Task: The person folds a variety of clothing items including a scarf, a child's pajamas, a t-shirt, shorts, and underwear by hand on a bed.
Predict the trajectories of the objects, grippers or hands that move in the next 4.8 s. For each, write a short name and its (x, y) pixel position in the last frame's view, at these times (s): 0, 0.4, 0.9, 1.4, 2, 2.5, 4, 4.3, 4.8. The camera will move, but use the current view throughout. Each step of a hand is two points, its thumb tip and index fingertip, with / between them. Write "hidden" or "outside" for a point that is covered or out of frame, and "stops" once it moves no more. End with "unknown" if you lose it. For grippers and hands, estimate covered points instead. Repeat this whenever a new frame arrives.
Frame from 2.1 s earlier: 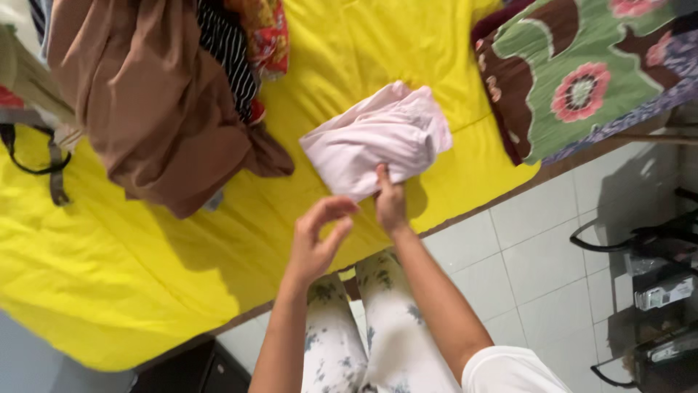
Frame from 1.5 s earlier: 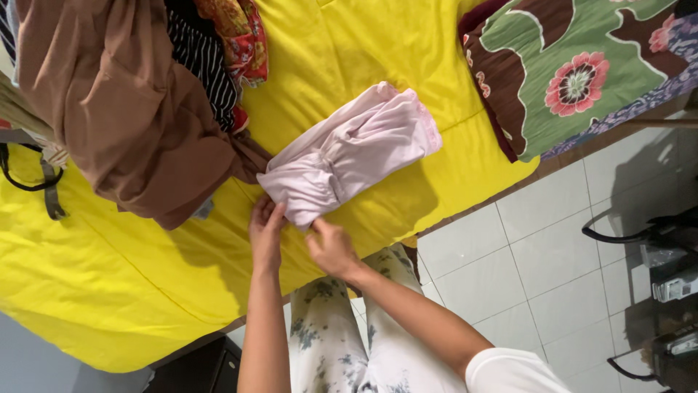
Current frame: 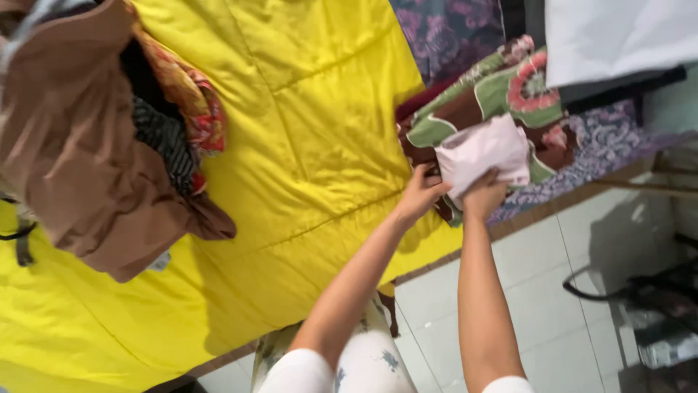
pale pink garment: (484, 156) (498, 170) stops
orange floral scarf: (188, 93) (188, 93) (200, 69) (169, 181) (163, 113) (238, 113) (177, 227) (175, 250) (226, 217)
brown garment: (87, 153) (81, 161) (54, 182) outside outside stops
black and white striped garment: (164, 142) (164, 142) (164, 142) (158, 368) (207, 382) stops
left hand: (447, 184)/(432, 167) (120, 225)/(64, 195) (108, 234)/(44, 210) (150, 272)/(81, 251) (144, 240)/(117, 219) (217, 200)/(203, 187) (224, 239)/(213, 192) (234, 255)/(213, 251) (82, 194)/(90, 192)
right hand: (491, 167)/(489, 176) (454, 212)/(495, 215) (185, 113)/(187, 110) (156, 256)/(141, 222) (230, 224)/(218, 198) (325, 213)/(326, 216) (375, 268)/(374, 262) (381, 315)/(378, 310) (488, 266)/(486, 268)

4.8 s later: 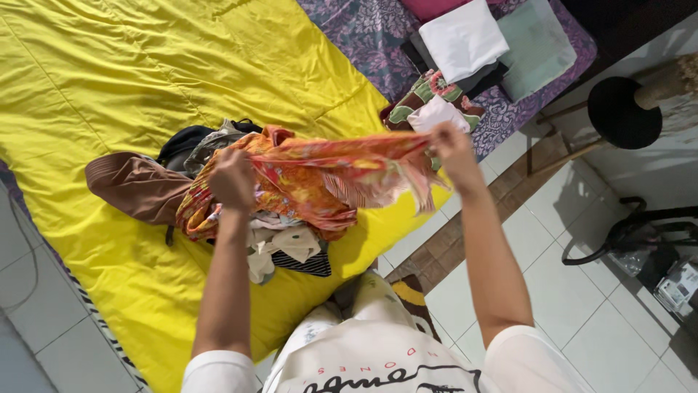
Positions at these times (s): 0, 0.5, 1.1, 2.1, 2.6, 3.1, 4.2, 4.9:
orange floral scarf: (300, 180) (291, 173) (295, 192) (287, 201) (450, 191) (473, 266) (484, 296) (468, 287)
left hand: (243, 157)/(246, 156) (88, 195)/(96, 184) (17, 237)/(34, 227) (255, 227)/(251, 222) (375, 177)/(376, 176) (369, 135)/(361, 135) (489, 258)/(492, 264) (481, 251)/(470, 253)
right hand: (431, 137)/(431, 140) (541, 125)/(542, 124) (553, 156)/(551, 150) (351, 219)/(348, 215) (535, 265)/(539, 255) (583, 350)/(596, 353) (500, 275)/(512, 276) (488, 292)/(492, 291)

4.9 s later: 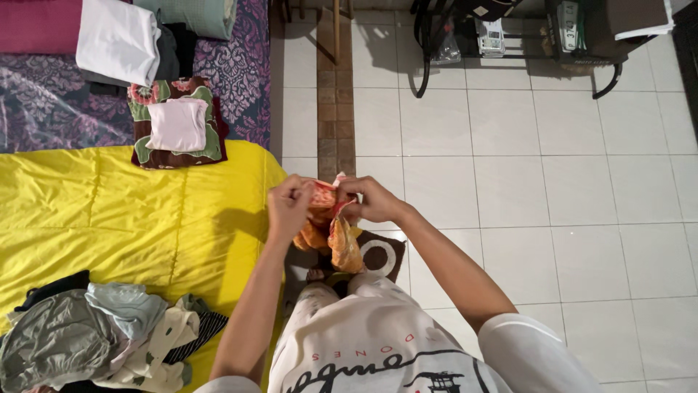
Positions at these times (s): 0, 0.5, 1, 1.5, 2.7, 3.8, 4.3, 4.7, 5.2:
orange floral scarf: (330, 224) (333, 231) (321, 228) (318, 234) (315, 224) (319, 236) (321, 231) (316, 229) (322, 219)
left hand: (311, 186)/(306, 198) (322, 222)/(322, 205) (305, 200)/(310, 198) (301, 209)/(304, 212) (266, 196)/(275, 201) (308, 212)/(300, 201) (298, 201)/(300, 211) (289, 194)/(297, 196) (298, 216)/(296, 209)
right hand: (345, 210)/(345, 207) (338, 210)/(343, 204) (337, 219)/(346, 218) (341, 224)/(332, 223) (348, 205)/(343, 203) (339, 207)/(333, 205) (352, 214)/(350, 213) (339, 232)/(346, 215) (381, 159)/(390, 165)

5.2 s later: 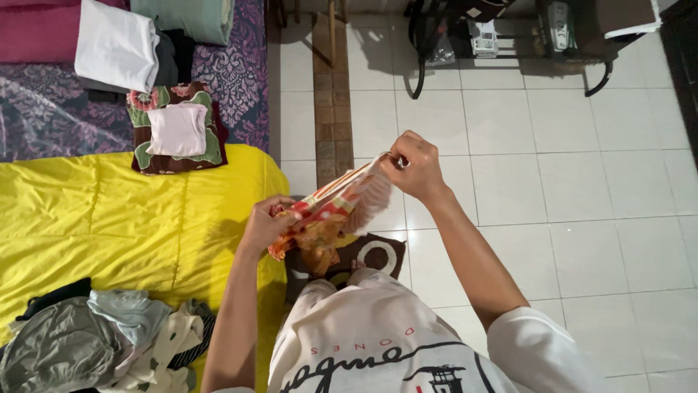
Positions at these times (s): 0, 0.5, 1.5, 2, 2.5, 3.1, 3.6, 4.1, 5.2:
orange floral scarf: (325, 216) (332, 194) (327, 208) (302, 232) (305, 227) (301, 219) (309, 220) (288, 227) (282, 286)
left hand: (299, 213)/(297, 206) (251, 207)/(246, 203) (141, 250)/(135, 251) (268, 185)/(269, 177) (125, 170)/(123, 173) (10, 279)/(25, 265) (6, 248)/(12, 234) outside/(2, 262) (113, 189)/(109, 183)
right hand: (387, 156)/(396, 162) (450, 113)/(444, 110) (609, 145)/(612, 135) (341, 200)/(335, 196) (440, 140)/(444, 144) (601, 130)/(607, 129) (603, 127)/(607, 110) (587, 112)/(583, 106) (507, 130)/(507, 125)

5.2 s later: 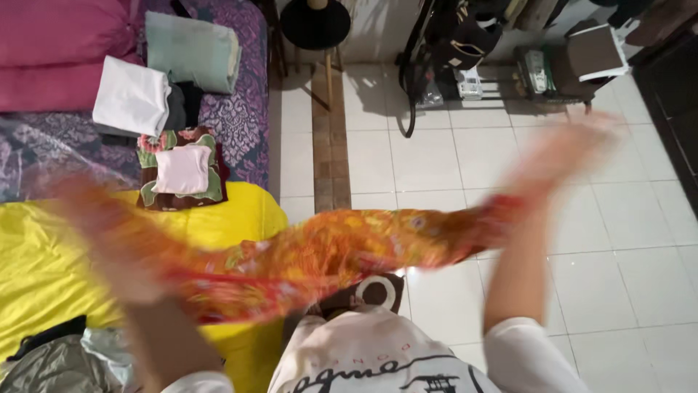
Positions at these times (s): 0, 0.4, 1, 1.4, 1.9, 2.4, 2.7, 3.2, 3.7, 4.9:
orange floral scarf: (327, 251) (348, 232) (364, 187) (399, 183) (373, 199) (368, 239) (366, 268) (361, 276) (325, 287) (187, 296)
left hand: (206, 154)/(205, 149) (367, 131)/(361, 123) (331, 214)/(327, 202) (282, 186)/(284, 182) (271, 154)/(276, 154) (279, 289)/(279, 282) (271, 237)/(274, 235) (209, 254)/(213, 241) (215, 331)/(223, 329) outside
right hand: (524, 143)/(525, 137) (381, 138)/(375, 136) (415, 123)/(409, 117) (541, 116)/(540, 108) (522, 151)/(518, 146) (452, 280)/(449, 277) (475, 242)/(475, 234) (524, 252)/(522, 232) (419, 286)/(406, 291) (294, 229)/(292, 228)

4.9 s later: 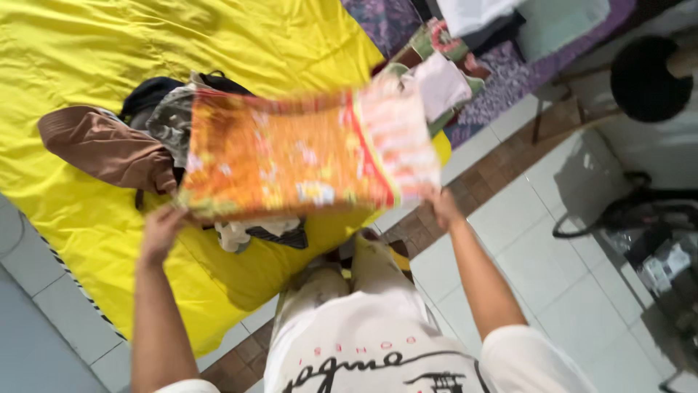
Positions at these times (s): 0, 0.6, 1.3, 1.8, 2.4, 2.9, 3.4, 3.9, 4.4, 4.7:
orange floral scarf: (305, 153) (277, 132) (300, 165) (294, 129) (297, 80) (309, 190) (297, 161) (292, 171) (335, 145) (351, 159)
left hand: (182, 207)/(186, 205) (115, 144)/(116, 155) (203, 257)/(204, 251) (99, 126)/(84, 123) (72, 93)/(49, 88) (210, 270)/(203, 269) (184, 134)/(179, 137) (205, 175)/(195, 173) (327, 165)/(317, 138) (320, 158)/(317, 139)
right hand: (419, 191)/(416, 187) (429, 101)/(423, 98) (427, 182)/(427, 175) (493, 85)/(502, 78) (515, 57)/(558, 26) (431, 208)/(444, 196) (397, 116)/(409, 114) (355, 161)/(362, 140) (368, 141)/(343, 141) (374, 168)/(369, 170)

